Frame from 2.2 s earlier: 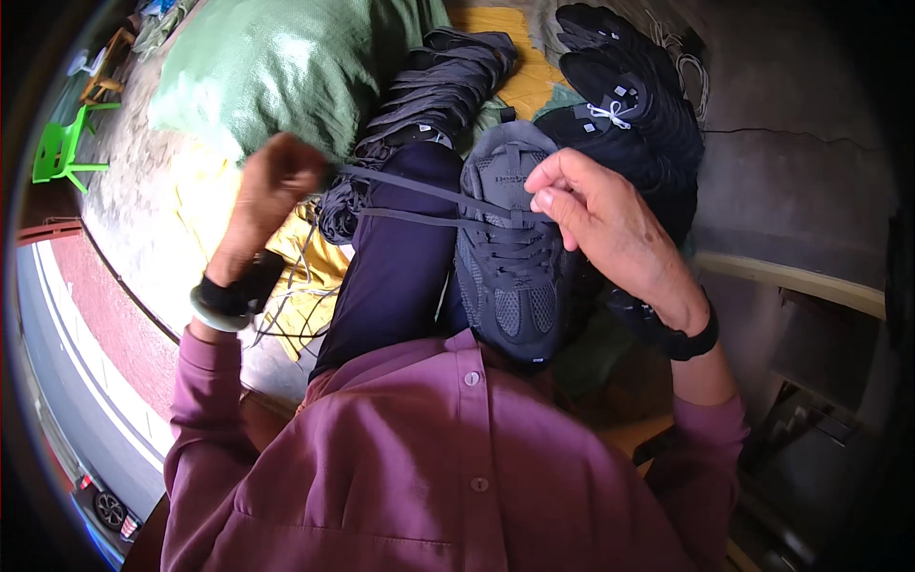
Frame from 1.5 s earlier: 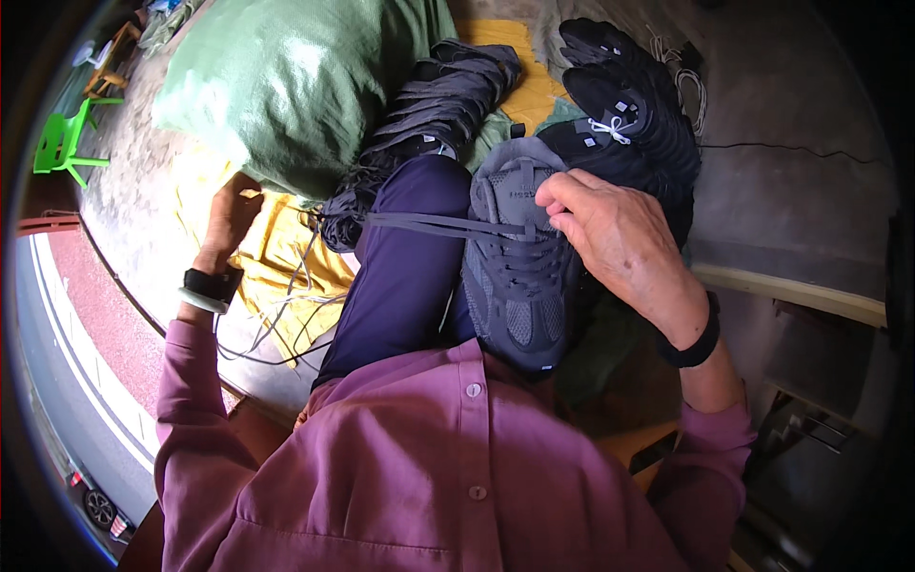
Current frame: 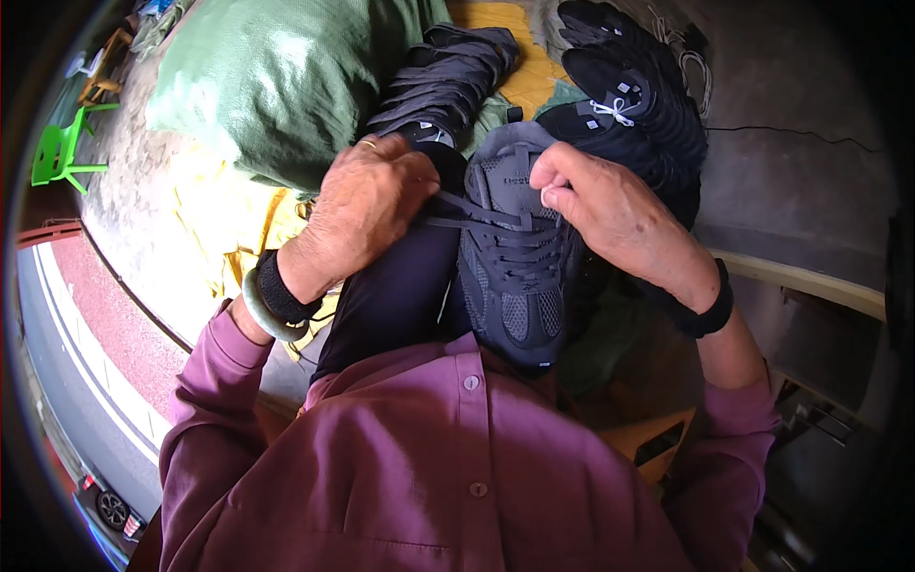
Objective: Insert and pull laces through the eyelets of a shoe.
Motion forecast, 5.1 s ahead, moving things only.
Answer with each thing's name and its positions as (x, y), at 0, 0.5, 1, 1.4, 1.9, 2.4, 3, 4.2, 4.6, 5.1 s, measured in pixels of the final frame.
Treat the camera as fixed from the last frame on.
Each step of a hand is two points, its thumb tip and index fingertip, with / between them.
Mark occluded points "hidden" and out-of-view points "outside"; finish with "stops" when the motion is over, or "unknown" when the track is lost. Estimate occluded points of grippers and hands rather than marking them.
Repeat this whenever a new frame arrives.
gray sneaker: (519, 250) (513, 254) (505, 262) (503, 284) (503, 284) (503, 284) (503, 284) (503, 255) (495, 258) (505, 260)
gray shoelace: (479, 217) (493, 228) (441, 230) (396, 266) (401, 283) (439, 226) (454, 224) (489, 232) (485, 237) (494, 239)
left hand: (427, 186)/(423, 177) (456, 228)/(459, 207) (372, 229)/(373, 238) (343, 278)/(338, 292) (342, 313)/(332, 315) (355, 287)/(348, 287) (326, 297)/(329, 298) (465, 248)/(461, 247) (458, 242)/(460, 232) (475, 245)/(470, 239)
right hand: (553, 195)/(552, 189) (540, 201)/(538, 193) (490, 191)/(486, 189) (413, 220)/(369, 194) (383, 258)/(386, 260) (562, 188)/(567, 182) (591, 185)/(587, 178) (523, 230)/(520, 215) (516, 238)/(520, 231) (518, 236)/(521, 232)

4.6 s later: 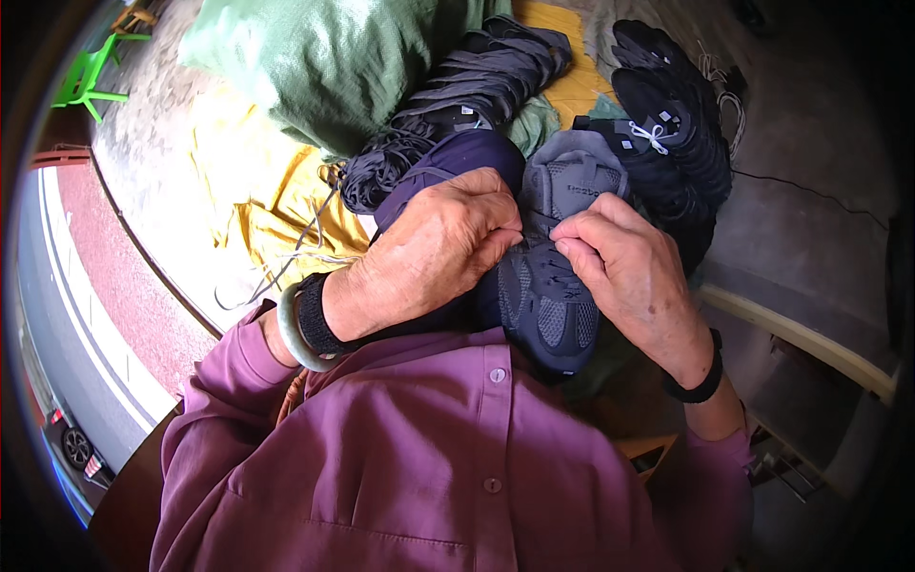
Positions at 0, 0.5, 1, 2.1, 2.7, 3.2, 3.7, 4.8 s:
gray sneaker: (548, 260) (549, 263) (546, 266) (547, 261) (559, 259) (559, 259) (559, 259) (568, 253)
gray shoelace: (536, 237) (539, 240) (537, 239) (539, 236) (559, 228) (553, 229) (555, 228) hidden
left hand: (507, 237)/(511, 227) (518, 242)/(513, 235) (516, 240)/(508, 234) (510, 237)/(501, 228) (510, 260)/(506, 240) (490, 232)/(483, 237) (484, 233)/(480, 243) (512, 270)/(525, 215)
right hand: (567, 244)/(571, 238) (565, 242)/(569, 239) (563, 242)/(561, 233) (580, 237)/(578, 231) (653, 185)/(635, 180) (623, 189)/(610, 156) (647, 172)/(620, 169) unknown

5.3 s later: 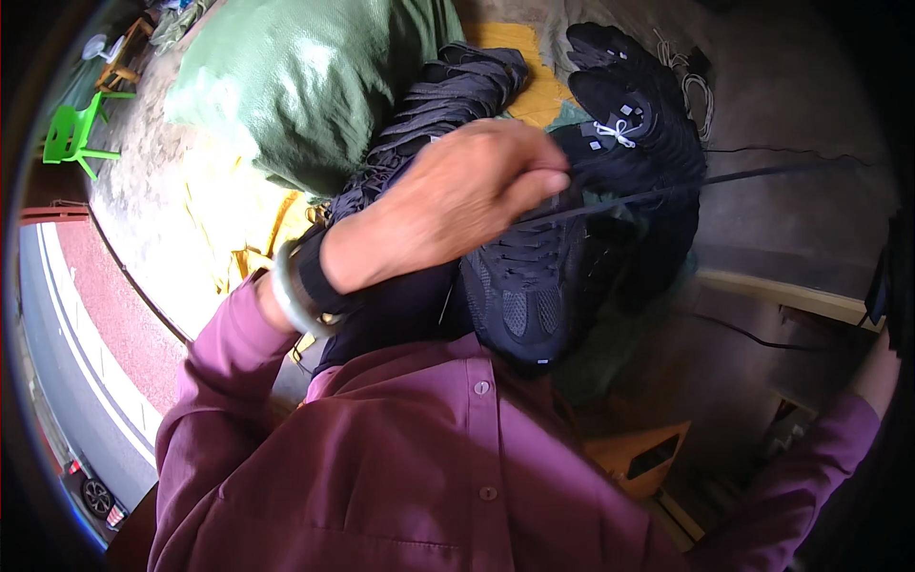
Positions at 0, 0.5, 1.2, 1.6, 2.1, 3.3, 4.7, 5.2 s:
gray shoelace: (593, 209) (498, 202) (447, 211) (468, 223) (513, 230) (521, 240) (518, 237) (519, 226)
left hand: (553, 184)/(547, 168) (747, 20)/(730, 103) unknown

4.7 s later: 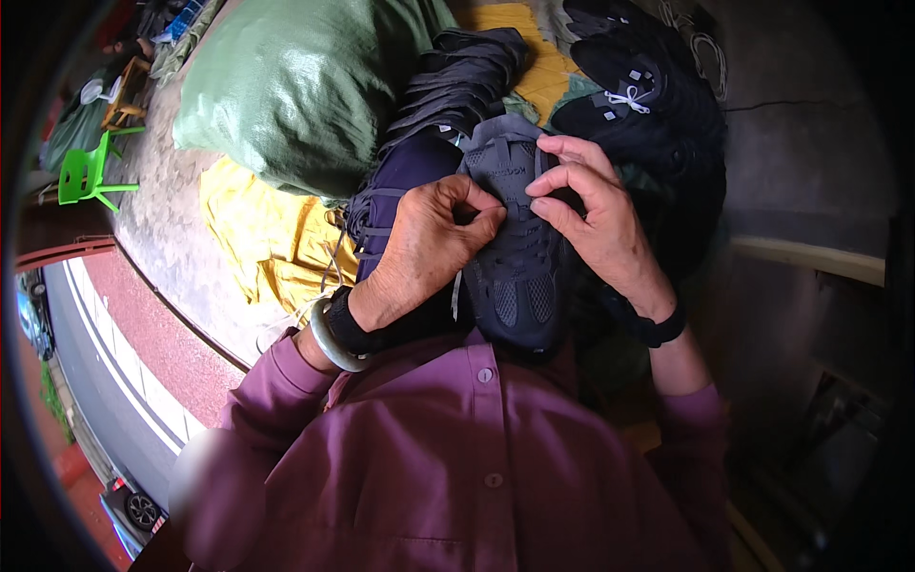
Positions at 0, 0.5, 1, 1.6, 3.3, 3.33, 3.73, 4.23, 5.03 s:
gray shoelace: (518, 219) (517, 207) (532, 197) (538, 197) (550, 191) (552, 192) (556, 200) (553, 201) (543, 204)
left hand: (498, 217)/(492, 214) (499, 214)/(491, 211) (489, 213)/(481, 213) (462, 215)/(458, 209) (499, 190)/(510, 178) (502, 190)/(514, 177) (518, 193)/(519, 171) (524, 204)/(523, 183) (530, 205)/(528, 193)
right hand: (539, 204)/(544, 191) (539, 208)/(543, 198) (598, 175)/(566, 164) (725, 146)/(702, 132) (603, 154)/(589, 144) (600, 155)/(584, 146) (581, 202)/(579, 201) (567, 205)/(566, 202) (553, 197)/(569, 200)

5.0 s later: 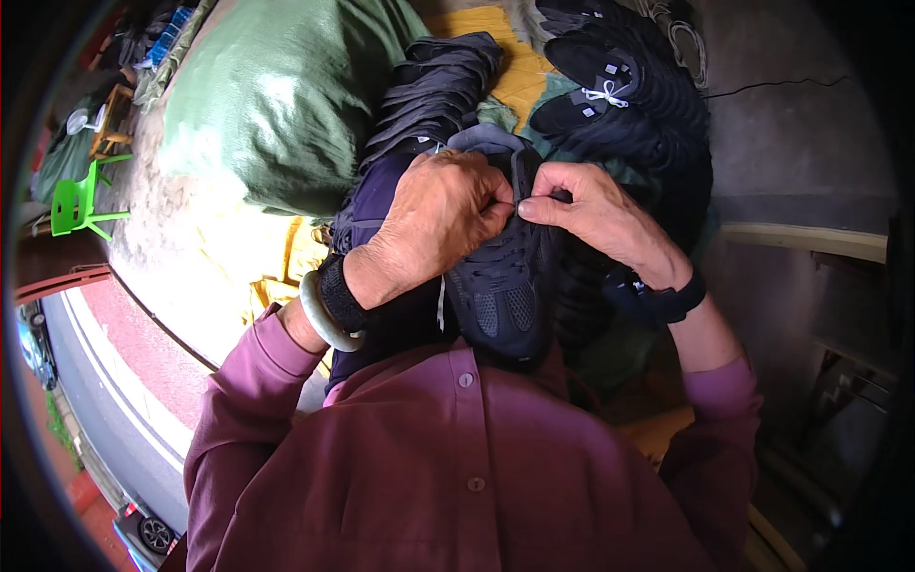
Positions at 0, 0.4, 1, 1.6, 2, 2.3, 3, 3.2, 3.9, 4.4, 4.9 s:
gray sneaker: (503, 253) (499, 251) (498, 247) (498, 247) (498, 247) (495, 243) (498, 246) (498, 247) (490, 252) (458, 273) (458, 273)
gray shoelace: (515, 212) (469, 194) (476, 205) (493, 207) (483, 212) (449, 209) (436, 203) (434, 198) (467, 206) (397, 253) (393, 243)
left hand: (501, 214)/(498, 203) (278, 169)/(279, 158) (324, 206)/(328, 196) (431, 223)/(427, 210) (391, 221)/(385, 219) (304, 217)/(298, 218) (233, 193)/(247, 198) (234, 179)/(247, 184) (434, 231)/(432, 221) (372, 270)/(368, 268) (365, 303)/(356, 290)
right hand: (523, 204)/(542, 205) (537, 202)/(541, 215) (567, 216)/(571, 216) (570, 207)/(564, 152) (551, 208)/(555, 188) (526, 214)/(523, 193) (535, 207)/(521, 185) (530, 203)/(517, 187) (527, 194)/(515, 178) (400, 225)/(354, 200) (404, 216)/(400, 210)

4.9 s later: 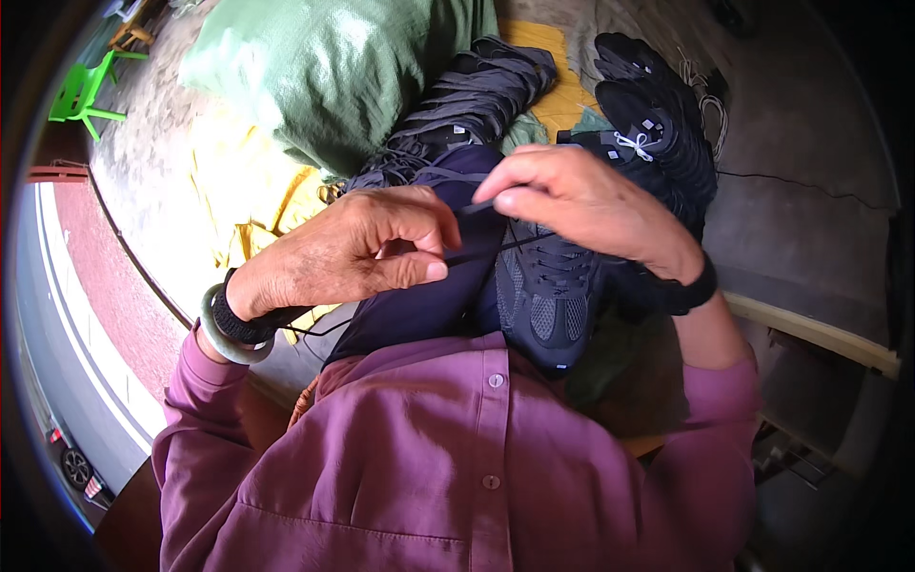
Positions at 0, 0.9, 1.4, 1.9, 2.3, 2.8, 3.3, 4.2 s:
gray shoelace: (486, 229) (512, 224) (529, 224) (533, 228) (535, 226) (540, 231) (535, 228) (558, 216)
left hand: (446, 282)/(427, 265) (453, 242)/(466, 216) (507, 226)/(505, 222) (509, 235)/(508, 230) (515, 234)/(510, 230) (521, 234)/(516, 232) (514, 234)/(510, 230) (494, 239)/(498, 223)
right hand: (506, 207)/(490, 198) (561, 222)/(561, 218) (561, 229)/(563, 227) (554, 223)/(571, 228) (556, 225)/(562, 224) (555, 226)/(555, 226) (553, 228)/(555, 223) (671, 184)/(657, 179)

